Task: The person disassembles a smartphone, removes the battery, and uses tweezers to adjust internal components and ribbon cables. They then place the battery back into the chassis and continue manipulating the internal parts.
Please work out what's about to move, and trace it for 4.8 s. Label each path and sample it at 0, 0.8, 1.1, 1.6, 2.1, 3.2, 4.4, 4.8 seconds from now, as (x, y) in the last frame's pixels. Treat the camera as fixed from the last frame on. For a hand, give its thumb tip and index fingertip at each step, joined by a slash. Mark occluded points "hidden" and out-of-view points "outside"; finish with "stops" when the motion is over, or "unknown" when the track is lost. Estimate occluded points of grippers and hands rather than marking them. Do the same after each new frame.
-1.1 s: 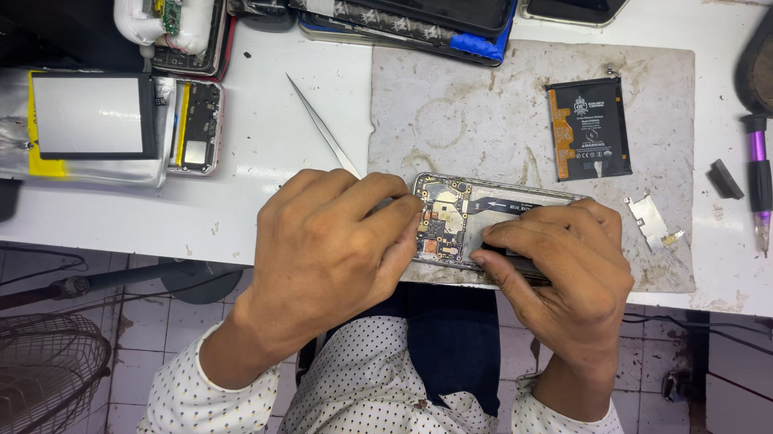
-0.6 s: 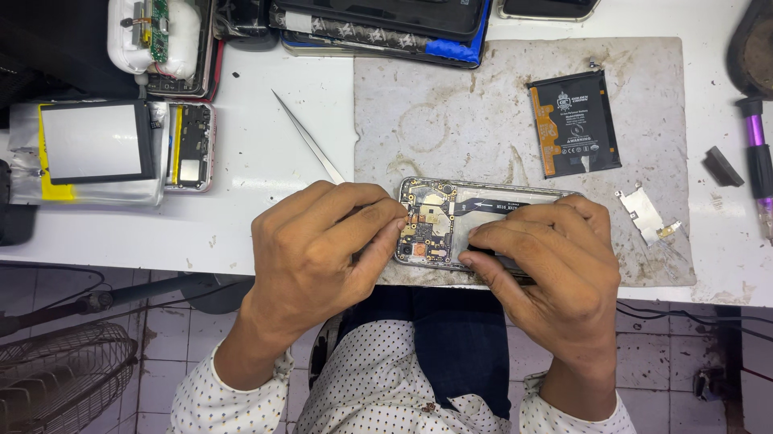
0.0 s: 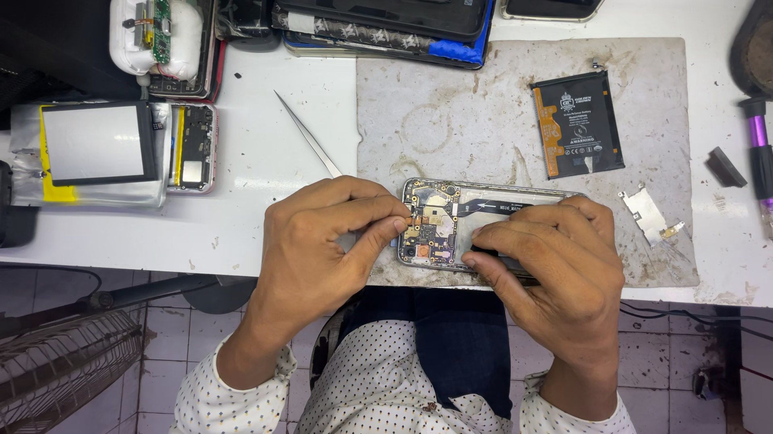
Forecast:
small phone motherboard: (430, 225) (430, 225) (430, 225) (430, 225) (430, 225) (429, 223) (394, 214) (393, 209)
left hand: (400, 220)/(403, 208) (402, 224)/(404, 207) (399, 223)/(402, 207) (402, 219)/(405, 211) (406, 216)/(408, 206) (378, 244)/(397, 215) (394, 274)/(358, 209) (393, 263)/(361, 202)
right hand: (462, 257)/(481, 242) (458, 262)/(472, 242) (435, 310)/(431, 252) (435, 310)/(433, 253) (436, 311)/(430, 254) (437, 305)/(432, 251) (388, 213)/(384, 201) (390, 210)/(386, 195)

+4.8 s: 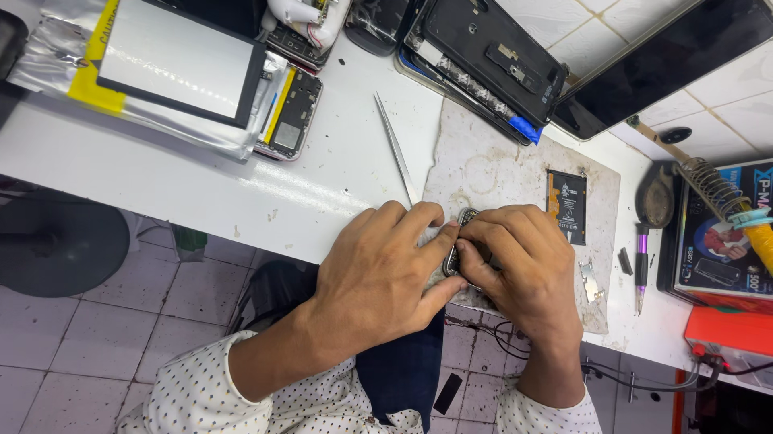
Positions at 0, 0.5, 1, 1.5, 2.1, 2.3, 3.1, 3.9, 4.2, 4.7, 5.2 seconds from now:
small phone motherboard: (463, 245) (486, 248) (493, 250) (499, 254) (492, 254) (493, 251) (479, 252) (480, 244) (486, 252) (483, 256) (482, 261)
left hand: (461, 292)/(450, 231) (484, 301)/(464, 249) (481, 282)/(464, 266) (483, 279)/(467, 272) (478, 273)/(457, 272) (479, 272)/(456, 274) (478, 265)/(457, 270) (479, 272)/(460, 264) (480, 272)/(466, 262) (464, 259)/(466, 233) (461, 255)/(469, 235)
right hand: (461, 245)/(469, 232) (489, 249)/(499, 235) (493, 252)/(503, 199) (490, 252)/(480, 205) (493, 256)/(491, 218) (492, 256)/(487, 219) (490, 246)/(487, 221) (487, 289)/(503, 222) (493, 246)/(499, 212) (488, 250)/(491, 214) (487, 261)/(482, 239)

